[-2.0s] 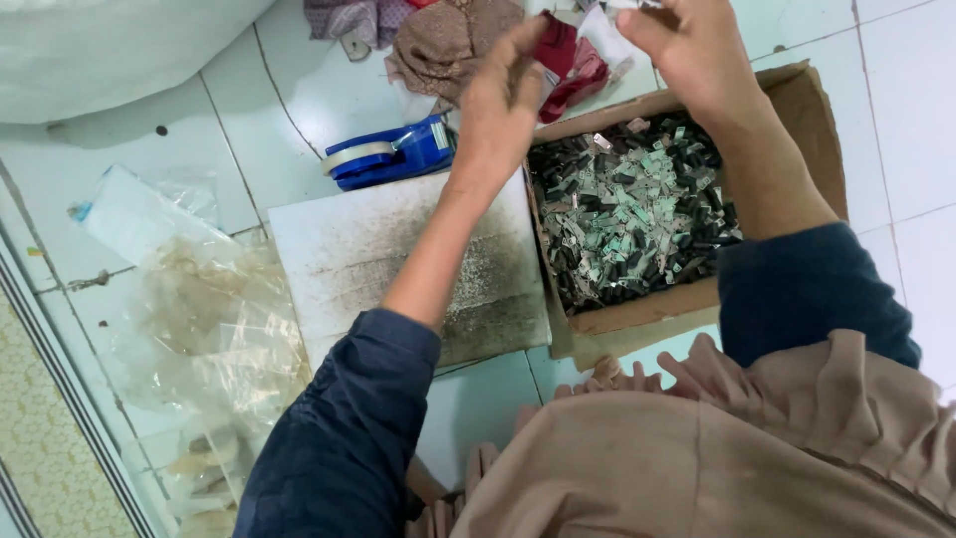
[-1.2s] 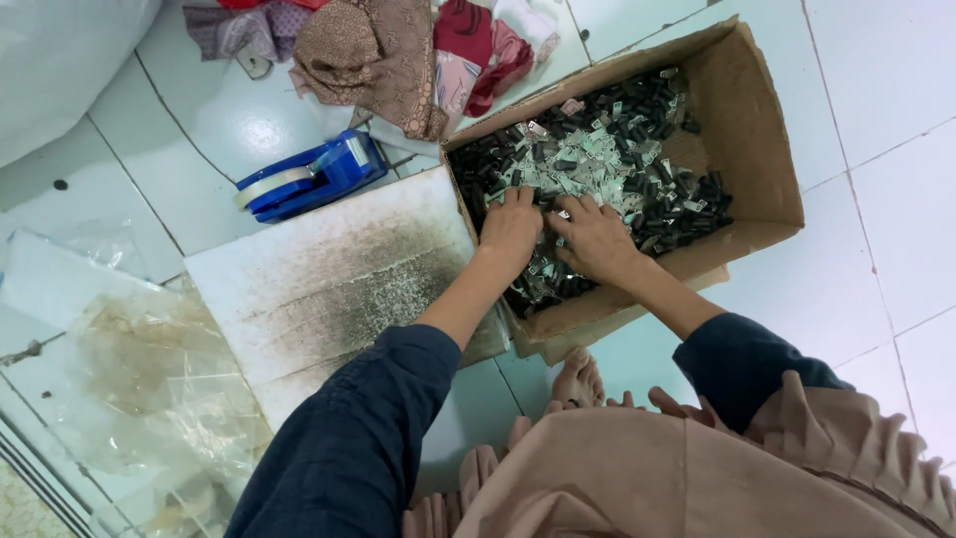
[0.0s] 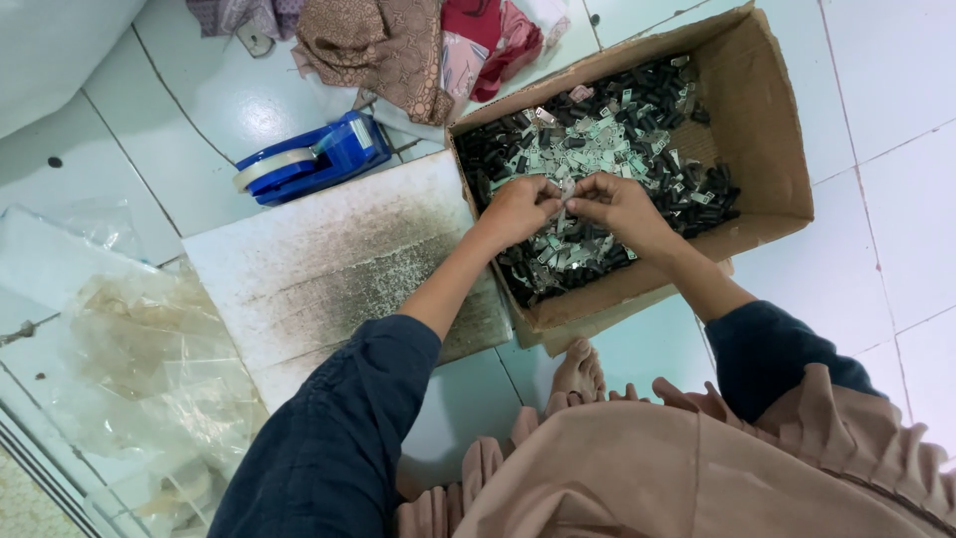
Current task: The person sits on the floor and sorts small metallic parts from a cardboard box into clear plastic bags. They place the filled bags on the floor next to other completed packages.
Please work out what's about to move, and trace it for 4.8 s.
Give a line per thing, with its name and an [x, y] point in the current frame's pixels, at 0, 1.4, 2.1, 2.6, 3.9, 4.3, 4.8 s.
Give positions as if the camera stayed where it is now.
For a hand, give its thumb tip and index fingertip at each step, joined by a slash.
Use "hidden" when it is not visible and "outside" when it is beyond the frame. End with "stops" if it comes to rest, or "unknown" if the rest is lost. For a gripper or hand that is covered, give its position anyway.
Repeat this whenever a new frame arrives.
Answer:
curved silver metal plate: [554, 190] [321, 259] stops
curved silver metal plate: [569, 191] [330, 261] stops
curved silver metal plate: hidden hidden hidden hidden [567, 193] [460, 206] [348, 251]
curved silver metal plate: hidden hidden hidden hidden [580, 180] [486, 189] [379, 236]
left hand: [558, 202]/[560, 200] [320, 264]/[317, 264] [553, 239]/[544, 254] [549, 254]/[566, 227] [572, 202]/[572, 187] [463, 188]/[473, 188] [351, 255]/[350, 242]
right hand: [571, 201]/[569, 197] [336, 250]/[338, 229] [575, 246]/[574, 241] [596, 267]/[589, 224] [578, 183]/[578, 167] [482, 189]/[455, 164] [367, 256]/[331, 229]

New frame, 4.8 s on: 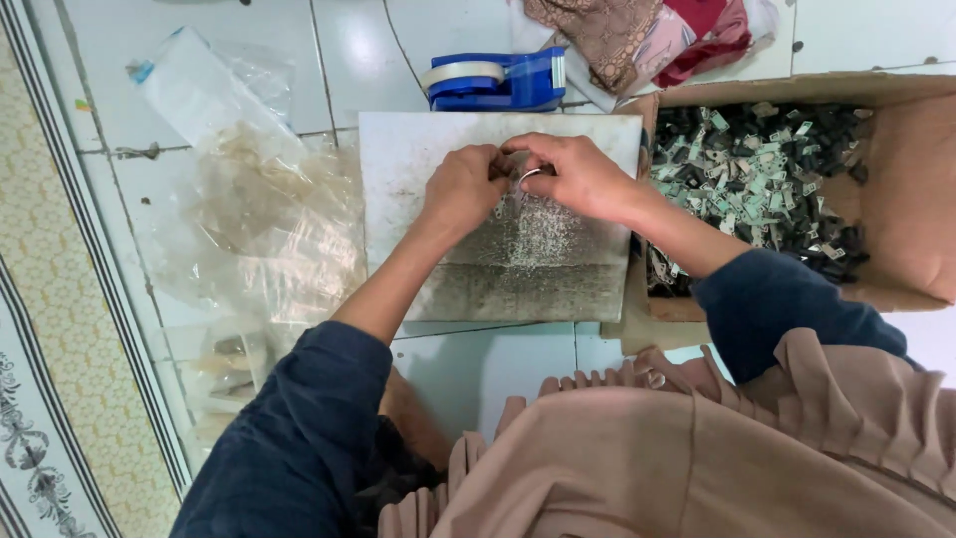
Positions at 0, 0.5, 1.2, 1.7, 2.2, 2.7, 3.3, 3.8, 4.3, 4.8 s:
curved silver metal plate: [527, 175] [526, 154] [511, 175] stops
curved silver metal plate: hidden hidden hidden hidden [715, 198] [584, 166] [513, 207] [490, 209] stops
curved silver metal plate: hidden hidden hidden hidden [730, 184] [625, 157] [524, 210] [514, 210] stops
left hand: [505, 181]/[503, 170] [511, 163]/[509, 143] [655, 253]/[658, 256] [668, 253]/[664, 261] [698, 213]/[738, 183] [576, 170]/[593, 149] [496, 196]/[506, 176] [654, 210]/[659, 209] [658, 271]/[656, 275] [659, 241]/[663, 236]
right hand: [526, 186]/[505, 148] [555, 171]/[540, 138] [688, 248]/[688, 244] [711, 235]/[720, 224] [734, 184]/[737, 176] [625, 176]/[625, 143] [526, 216]/[528, 197] [678, 215]/[681, 205] [686, 262]/[688, 252] [739, 230]/[747, 223]

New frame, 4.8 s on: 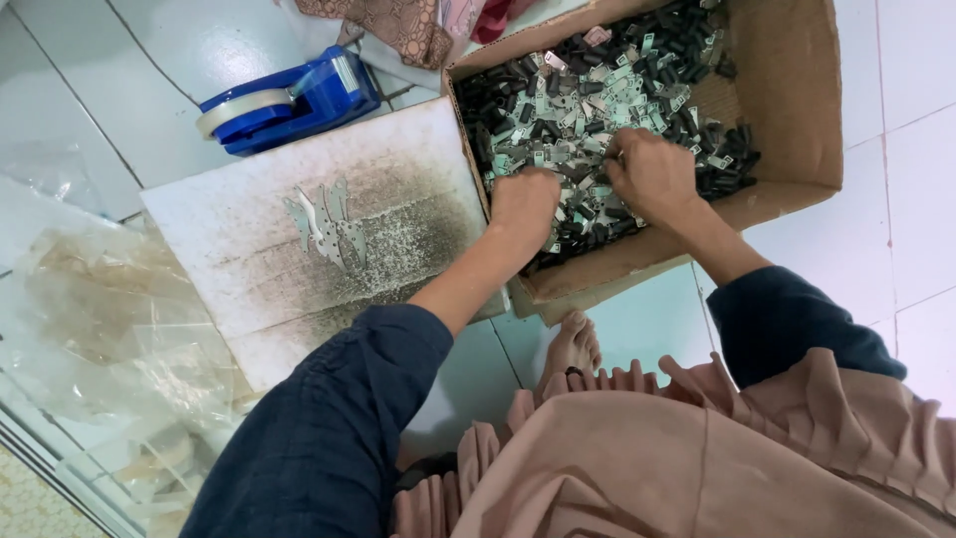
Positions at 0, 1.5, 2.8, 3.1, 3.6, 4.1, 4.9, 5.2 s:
curved silver metal plate: hidden [413, 149] [315, 248] stops
curved silver metal plate: hidden [478, 144] [348, 243] stops
curved silver metal plate: hidden hidden hidden hidden hidden hidden [575, 144] [555, 140]
curved silver metal plate: hidden hidden hidden hidden hidden hidden [609, 135] [577, 138]
left hand: [535, 203]/[537, 198] [419, 171]/[429, 150] [545, 200]/[549, 198] [550, 203]/[552, 205] [559, 205]/[552, 187] [544, 193]/[547, 183] [564, 170]/[581, 88] [560, 152]/[565, 69]
right hand: [610, 168]/[616, 158] [476, 163]/[469, 140] [556, 161]/[550, 151] [603, 217]/[597, 210] [609, 200]/[596, 180] [596, 150]/[599, 145] [607, 138]/[603, 126] [577, 145]/[573, 143]

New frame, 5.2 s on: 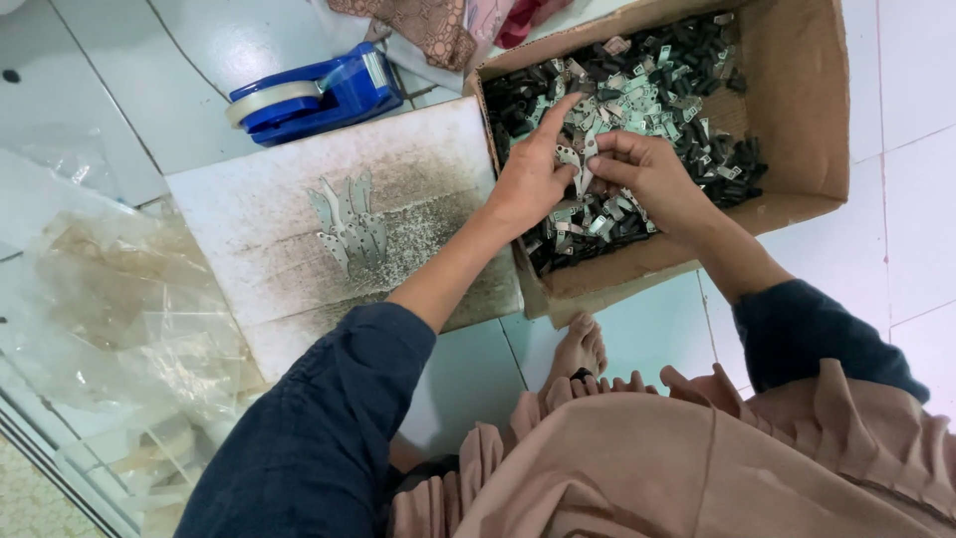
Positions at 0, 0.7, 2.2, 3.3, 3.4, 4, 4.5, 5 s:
clear plastic bag: hidden hidden [230, 301] [124, 411] [130, 402] [135, 138] [50, 213] [175, 259]
curved silver metal plate: [568, 158] [348, 255] hidden hidden hidden hidden hidden hidden
curved silver metal plate: [589, 157] [364, 250] hidden hidden hidden hidden hidden hidden
left hand: [571, 170]/[580, 93] [330, 261]/[332, 163] [222, 354]/[215, 334] [27, 444]/[56, 426] [18, 434]/[47, 419] outside [77, 185]/[50, 245] [70, 290]/[61, 225]
right hand: [589, 164]/[585, 162] [362, 243]/[348, 220] [210, 245]/[223, 232] [108, 337]/[12, 289] [126, 329]/[36, 277] outside [88, 259]/[154, 193] [234, 200]/[241, 202]

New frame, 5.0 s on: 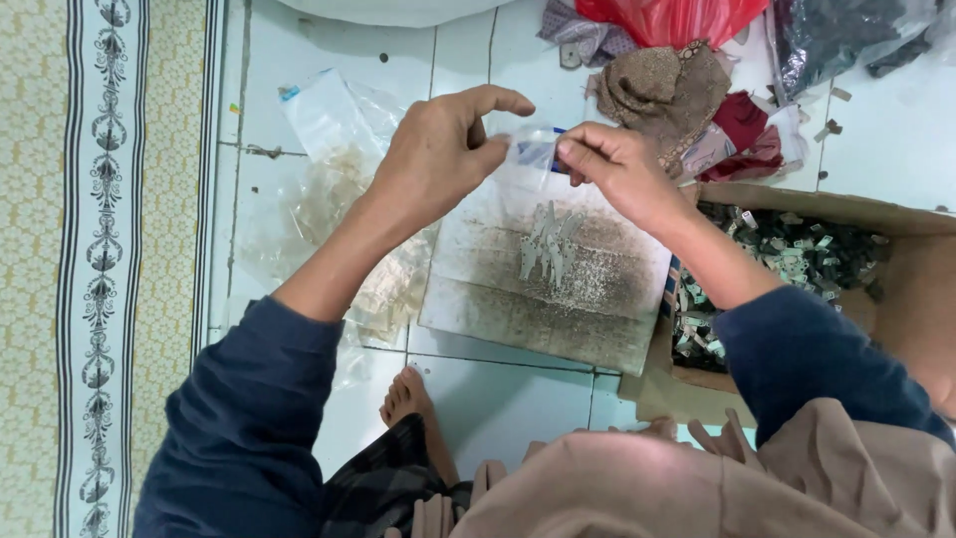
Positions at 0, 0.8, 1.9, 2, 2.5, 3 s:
clear plastic bag: [523, 167] [504, 185] [505, 218] [503, 222] [516, 224] [497, 193]
left hand: [500, 146]/[527, 112] [501, 135]/[510, 133] [499, 165]/[505, 177] [498, 166]/[506, 173] [509, 170]/[516, 178] [489, 135]/[492, 150]
right hand: [560, 156]/[555, 161] [584, 171]/[594, 166] [546, 220]/[557, 170] [548, 211]/[558, 172] [586, 148]/[583, 143] [528, 147]/[523, 131]

